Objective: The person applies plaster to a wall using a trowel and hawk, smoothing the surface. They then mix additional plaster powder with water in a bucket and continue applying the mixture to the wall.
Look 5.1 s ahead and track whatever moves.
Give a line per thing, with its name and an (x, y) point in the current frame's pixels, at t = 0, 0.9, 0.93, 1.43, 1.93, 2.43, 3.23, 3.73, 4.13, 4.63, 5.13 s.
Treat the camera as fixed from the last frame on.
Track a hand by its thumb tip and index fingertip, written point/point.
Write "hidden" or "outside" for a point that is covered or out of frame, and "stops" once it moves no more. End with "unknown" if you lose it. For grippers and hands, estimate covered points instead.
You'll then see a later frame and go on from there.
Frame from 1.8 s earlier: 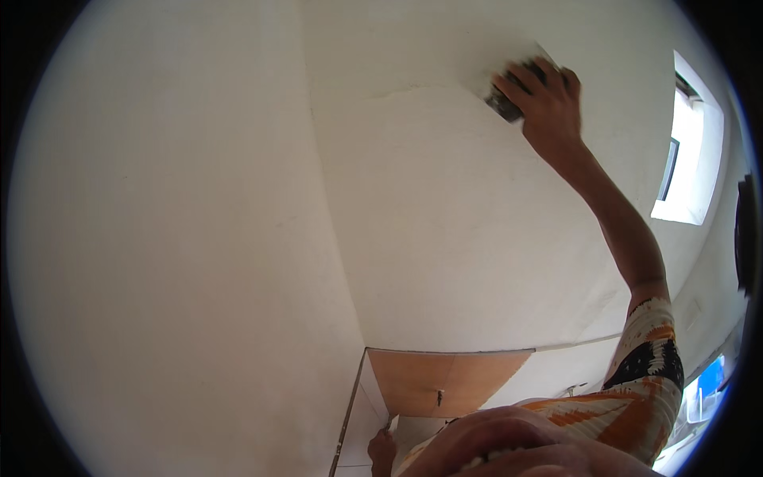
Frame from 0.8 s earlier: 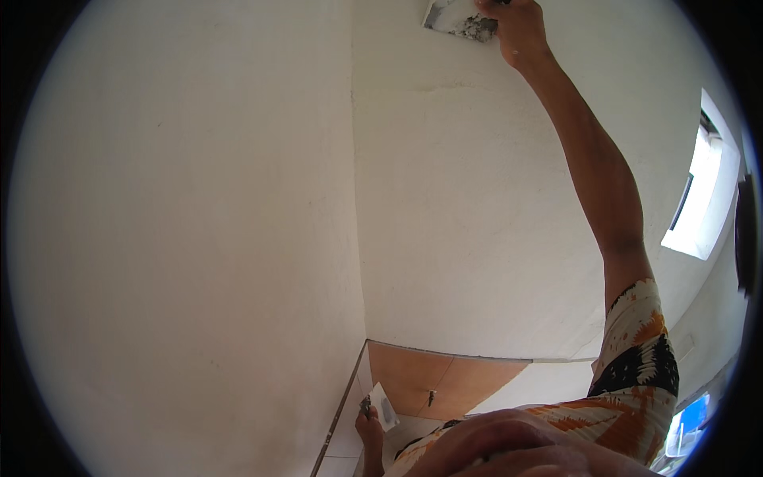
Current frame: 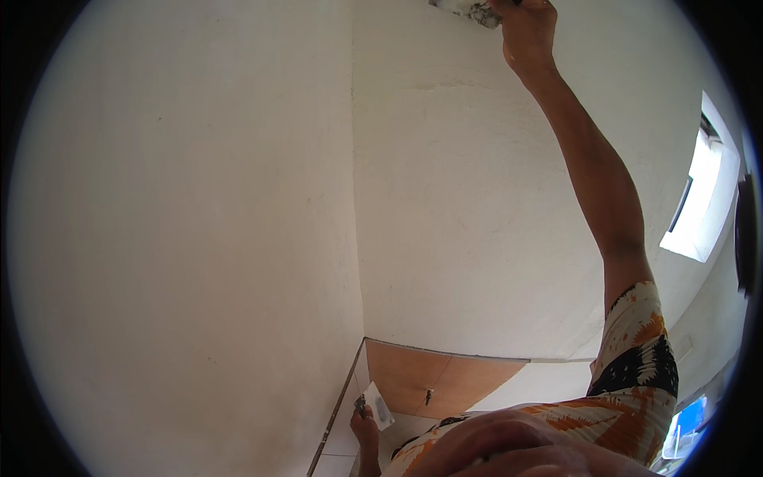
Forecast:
plaster-covered scraper with black grip: (470, 8) (465, 15) (459, 17) (396, 43) (325, 85) (472, 146) (332, 66) (538, 118) (580, 55) (540, 36) (536, 39)
wide steel scraper with gray patch and black grip: (376, 407) (396, 372) (399, 370) (416, 355) (417, 357) (406, 365) (401, 365) (388, 350) (384, 355) (393, 360) (396, 360)
left hand: (365, 407)/(368, 413) (383, 377)/(386, 377) (386, 375)/(389, 374) (403, 359)/(404, 360) (405, 362)/(406, 365) (388, 369)/(392, 371) (387, 367)/(390, 370) (373, 347)/(375, 349) (369, 355)/(370, 359) (377, 360)/(380, 364) (376, 362)/(379, 367)
right hand: outside outside outside (398, 62)/(379, 60) (356, 93)/(338, 94) (496, 134)/(472, 124) (356, 82)/(334, 84) (549, 133)/(522, 114) (585, 55)/(586, 53) (561, 23)/(567, 30) (563, 19)/(569, 23)

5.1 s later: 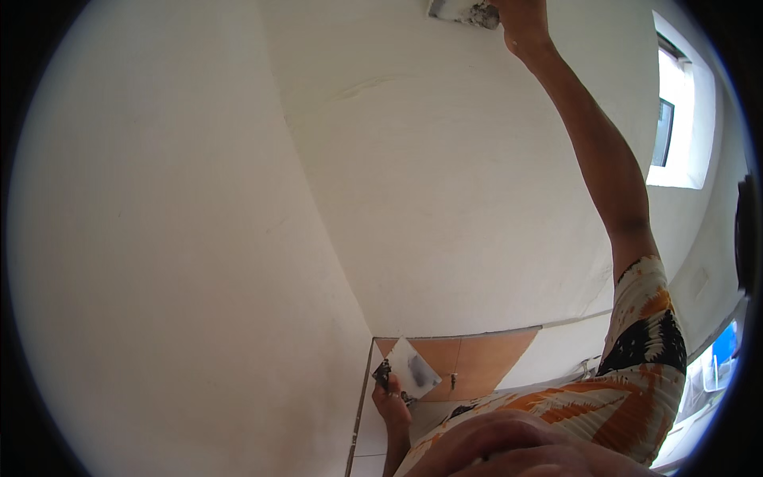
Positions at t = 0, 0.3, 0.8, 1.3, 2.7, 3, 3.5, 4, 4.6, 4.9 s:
plaster-covered scraper with black grip: (465, 11) (468, 8) (454, 16) (461, 14) (461, 14) (450, 18) (463, 8) (446, 11) outside (448, 83)
wide steel scraper with gray patch and black grip: (410, 368) (411, 369) (410, 370) (410, 367) (410, 366) (411, 367) (411, 367) (412, 364) (413, 362) (399, 320)
left hand: (391, 374)/(396, 379) (392, 374)/(397, 379) (393, 376)/(397, 381) (393, 374)/(397, 382) (394, 374)/(399, 375) (393, 374)/(398, 377) (394, 374)/(398, 379) (395, 373)/(400, 380) (397, 370)/(401, 377) (390, 335)/(392, 333)
right hand: outside outside outside outside outside outside outside outside outside (478, 58)/(466, 48)

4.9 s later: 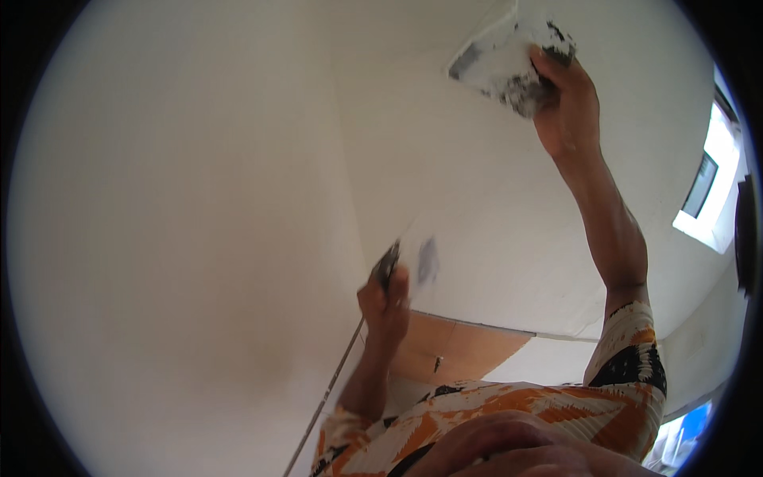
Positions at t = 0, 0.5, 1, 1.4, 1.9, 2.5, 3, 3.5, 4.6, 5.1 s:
plaster-covered scraper with black grip: (510, 62) (502, 103) (504, 45) (501, 40) (386, 62) (482, 76) (495, 53) (512, 51) (527, 22) (570, 30)
wide steel scraper with gray patch and black grip: (412, 258) (429, 186) (386, 244) (395, 288) (407, 285) (380, 317) (404, 314) (409, 315) (388, 331) (396, 337)
left hand: (400, 268)/(402, 270) (423, 201)/(416, 187) (378, 248)/(383, 260) (386, 283)/(389, 296) (391, 286)/(395, 297) (363, 311)/(366, 324) (386, 314)/(387, 323) (392, 313)/(391, 323) (371, 329)/(373, 336) (375, 331)/(378, 338)
right hand: (538, 48)/(531, 40) (521, 121)/(521, 110) (522, 53)/(501, 39) (527, 54)/(511, 33) (404, 78)/(396, 78) (497, 90)/(471, 83) (506, 72)/(486, 63) (510, 70)/(491, 43) (531, 40)/(515, 19) (563, 49)/(569, 31)

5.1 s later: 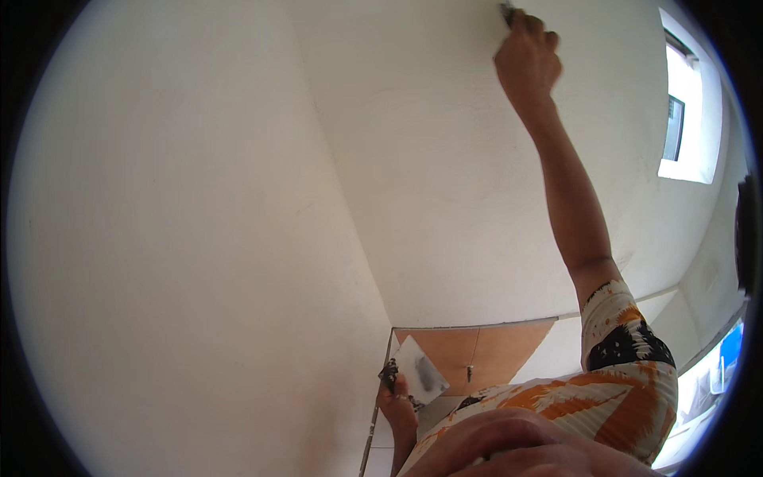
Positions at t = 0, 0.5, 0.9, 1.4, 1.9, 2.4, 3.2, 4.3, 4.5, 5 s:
plaster-covered scraper with black grip: (509, 14) (374, 131) (329, 90) (380, 94) (353, 103) (378, 74) (361, 165) (515, 110) (492, 47) (472, 193)
wide steel scraper with gray patch and black grip: (417, 372) (416, 373) (415, 367) (415, 368) (414, 362) (409, 356) (408, 345) (389, 343) (390, 340) (380, 324)
left hand: (398, 373)/(402, 377) (400, 375)/(404, 381) (401, 369)/(407, 377) (401, 371)/(406, 378) (403, 366)/(408, 371) (395, 358)/(400, 361) (391, 349)/(394, 347) (372, 344)/(372, 345) (370, 347)/(368, 341) (355, 336)/(354, 321)
right hand: (506, 39)/(508, 17) (379, 150)/(362, 145) (349, 93)/(324, 107) (394, 98)/(362, 97) (356, 122)/(351, 114) (407, 87)/(379, 94) (372, 176)/(359, 185) (534, 131)/(523, 106) (487, 77)/(491, 45) (473, 213)/(466, 204)

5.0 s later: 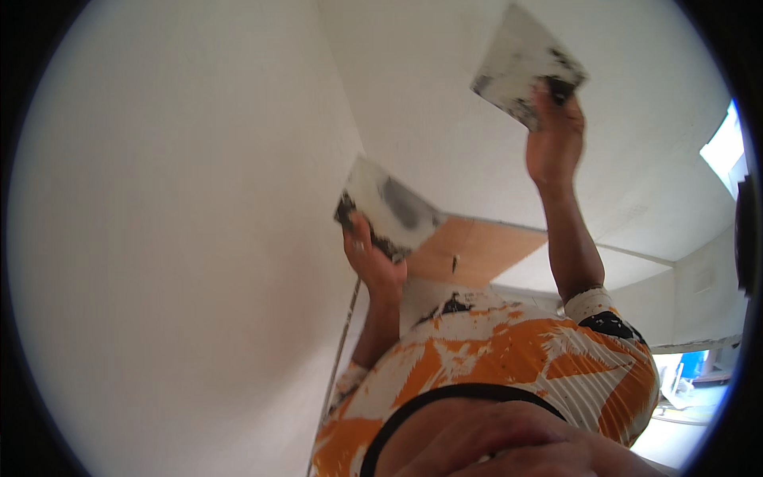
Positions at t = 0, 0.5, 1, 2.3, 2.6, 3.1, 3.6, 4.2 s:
plaster-covered scraper with black grip: (528, 69) (514, 201) (518, 230) (597, 38) (578, 67) (484, 66) (514, 272) (568, 290)
wide steel scraper with gray patch and black grip: (389, 209) (452, 194) (437, 188) (380, 235) (383, 236) (394, 230) (356, 272) (505, 338)
left hand: (359, 220)/(358, 204) (417, 180)/(422, 174) (402, 185)/(399, 175) (357, 226)/(360, 219) (359, 230)/(362, 224) (369, 227)/(374, 219) (349, 294)/(339, 231) (491, 316)/(511, 300)
right hand: (526, 92)/(520, 79) (525, 222)/(514, 205) (535, 246)/(515, 234) (595, 68)/(579, 20) (590, 79)/(574, 45) (493, 107)/(462, 67) (528, 294)/(520, 271) (555, 378)/(570, 363)

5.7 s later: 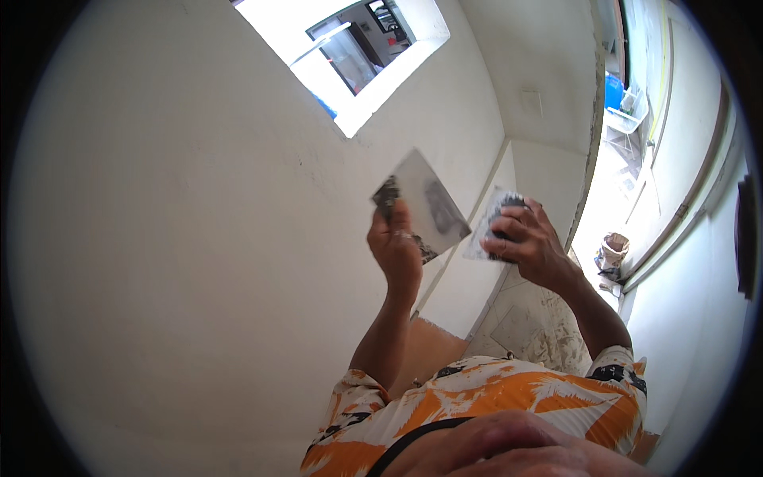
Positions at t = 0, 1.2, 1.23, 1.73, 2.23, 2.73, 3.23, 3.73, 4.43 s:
plaster-covered scraper with black grip: (497, 224) (533, 303) (542, 308) (599, 295) (599, 390) (610, 371) (547, 363) (547, 360) (535, 360)
wide steel scraper with gray patch and black grip: (422, 206) (408, 110) (412, 108) (545, 264) (545, 261) (546, 192) (526, 286) (531, 311) (524, 315)
left hand: (396, 199)/(408, 206) (399, 78)/(390, 82) (401, 77)/(392, 80) (524, 250)/(532, 250) (507, 251)/(520, 249) (518, 210)/(520, 211) (519, 286)/(516, 287) (524, 307)/(523, 309) (400, 308)/(401, 307)
right hand: (505, 246)/(488, 242) (538, 302)/(539, 302) (547, 308)/(547, 309) (594, 304)/(596, 284) (601, 393)/(600, 396) (618, 385)/(624, 382) (552, 377)/(561, 379) (550, 369)/(553, 374) (447, 445)/(440, 443)

